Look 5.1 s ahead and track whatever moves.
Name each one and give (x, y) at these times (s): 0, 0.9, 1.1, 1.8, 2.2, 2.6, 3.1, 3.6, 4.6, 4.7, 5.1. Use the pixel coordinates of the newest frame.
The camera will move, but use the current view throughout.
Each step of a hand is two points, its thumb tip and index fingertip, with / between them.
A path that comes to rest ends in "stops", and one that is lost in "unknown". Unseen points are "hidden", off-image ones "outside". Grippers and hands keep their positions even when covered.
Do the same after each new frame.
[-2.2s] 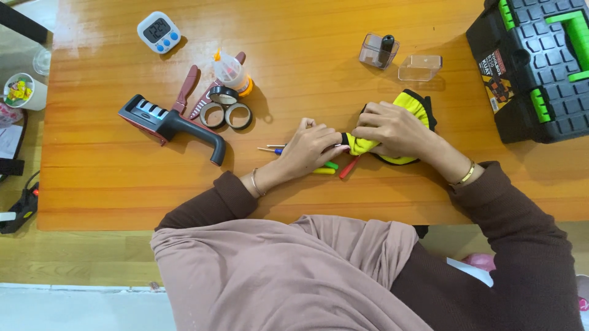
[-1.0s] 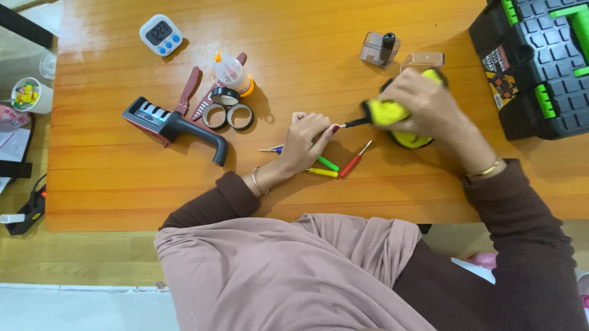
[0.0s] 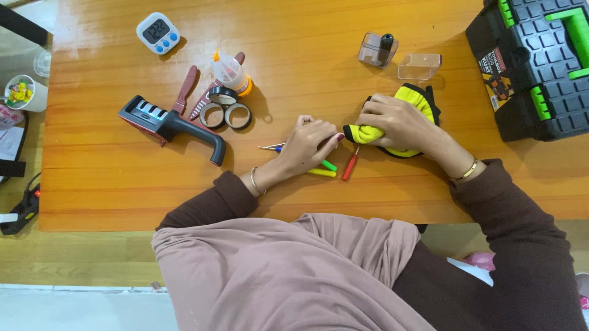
small black screwdriver: hidden (353, 131) (349, 130) (350, 131) (351, 131) (351, 132) (353, 131) (355, 131) (430, 16) (425, 11) (422, 11)
left hand: (339, 139)/(335, 139) (336, 134)/(331, 136) (332, 131)/(326, 136) (342, 141)/(338, 138) (339, 137)/(336, 137) (335, 132)/(329, 135) (342, 143)/(340, 138) (338, 135)/(334, 134) (377, 12)/(377, 10) (375, 9)/outside (373, 19)/(381, 31)
right hand: (370, 141)/(360, 125) (385, 133)/(369, 120) (386, 134)/(370, 118) (366, 147)/(361, 131) (369, 146)/(362, 126) (368, 142)/(367, 121) (371, 146)/(362, 126) (380, 136)/(368, 120) (423, 29)/(419, 19) (438, 13)/(442, 5) (428, 7)/(438, 4)

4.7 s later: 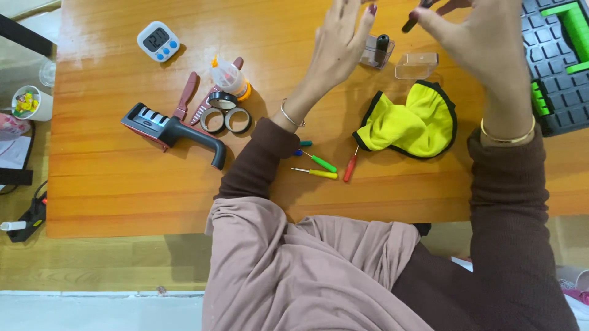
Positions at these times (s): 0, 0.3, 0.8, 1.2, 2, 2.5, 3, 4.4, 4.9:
small black screwdriver: (417, 15) (415, 14) (411, 13) (379, 22) hidden hidden hidden (382, 47) (382, 47)
left hand: (368, 13)/(368, 1) (367, 23)/(376, 35) (371, 29)/(381, 35) (361, 25)/(363, 37) (365, 35)/(366, 26) (368, 43)/(365, 35) (374, 45)/(370, 36) (340, 127)/(329, 94) (329, 171)/(329, 143)
right hand: (430, 16)/(434, 8) (421, 10)/(430, 7) (417, 10)/(426, 1) (384, 20)/(386, 13) (376, 32)/(378, 25) (379, 34)/(382, 30) (386, 35)/(388, 31) (386, 146)/(385, 113) (367, 145)/(367, 121)

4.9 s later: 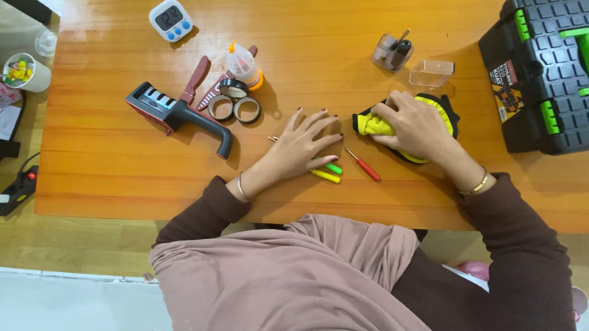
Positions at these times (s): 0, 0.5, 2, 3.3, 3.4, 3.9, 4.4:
yellow cloth with black trim: (410, 127) (410, 127) (370, 144) (386, 142) (399, 133) (379, 146) (391, 135)
small bright green screwdriver: (329, 165) (322, 161) (342, 133) (345, 141) (335, 133) (338, 145) (342, 136)
left hand: (335, 162)/(338, 133) (324, 169)/(322, 159) (340, 136)/(335, 128) (329, 143)/(322, 145) (319, 135)/(315, 139) (330, 148)/(325, 144) (324, 137)/(318, 138)
right hand: (374, 138)/(377, 114) (374, 139)/(377, 113) (356, 146)/(355, 124) (373, 141)/(374, 139) (386, 132)/(385, 130) (366, 143)/(361, 138) (374, 132)/(377, 120)

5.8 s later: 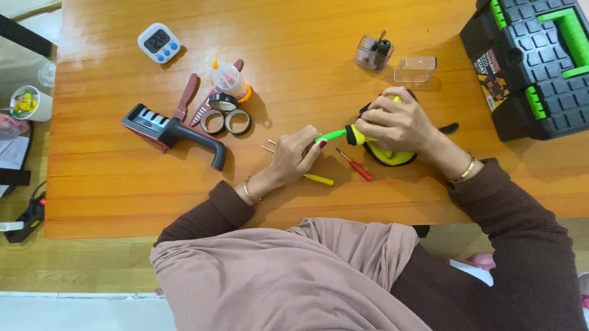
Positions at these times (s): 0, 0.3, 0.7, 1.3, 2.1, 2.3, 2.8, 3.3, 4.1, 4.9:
yellow cloth with black trim: (387, 133) (402, 127) (371, 141) (377, 143) (397, 129) (382, 133) (384, 140) (399, 128) (388, 138) (383, 134)
small bright green screwdriver: (338, 133) (335, 125) (331, 141) (333, 144) (331, 135) (340, 138) (336, 153) (326, 127) (339, 141) (333, 147)
left hand: (322, 141)/(318, 139) (319, 134)/(313, 136) (327, 145)/(321, 141) (326, 149)/(322, 144) (317, 146)/(311, 145) (323, 144)/(318, 143) (337, 161)/(331, 152) (315, 136)/(310, 138) (333, 152)/(322, 149) (335, 155)/(327, 149)
right hand: (363, 128)/(360, 125) (386, 112)/(391, 104) (355, 139)/(350, 129) (360, 139)/(361, 135) (381, 115)/(390, 114) (367, 135)/(373, 122) (361, 143)/(362, 139) (386, 115)/(391, 108) (365, 133)/(366, 128) (357, 144)/(357, 137)

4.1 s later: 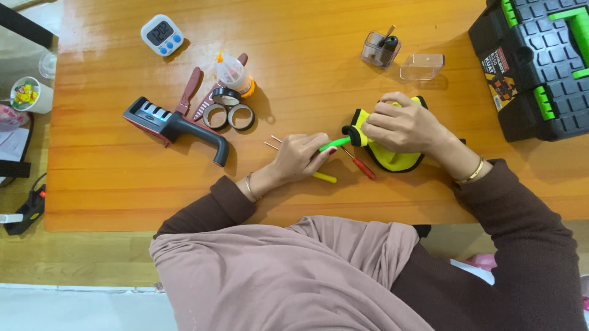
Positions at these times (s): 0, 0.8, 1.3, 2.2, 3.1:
yellow cloth with black trim: (391, 138) (386, 134) (400, 126) (399, 131) (395, 136)
left hand: (335, 152)/(324, 149) (337, 155)/(329, 148) (328, 142)/(320, 140) (332, 145)/(322, 143) (335, 149)/(325, 147)
right hand: (368, 133)/(369, 128) (360, 144)/(360, 137) (383, 113)/(384, 105) (370, 123)/(376, 123) (364, 134)/(372, 133)

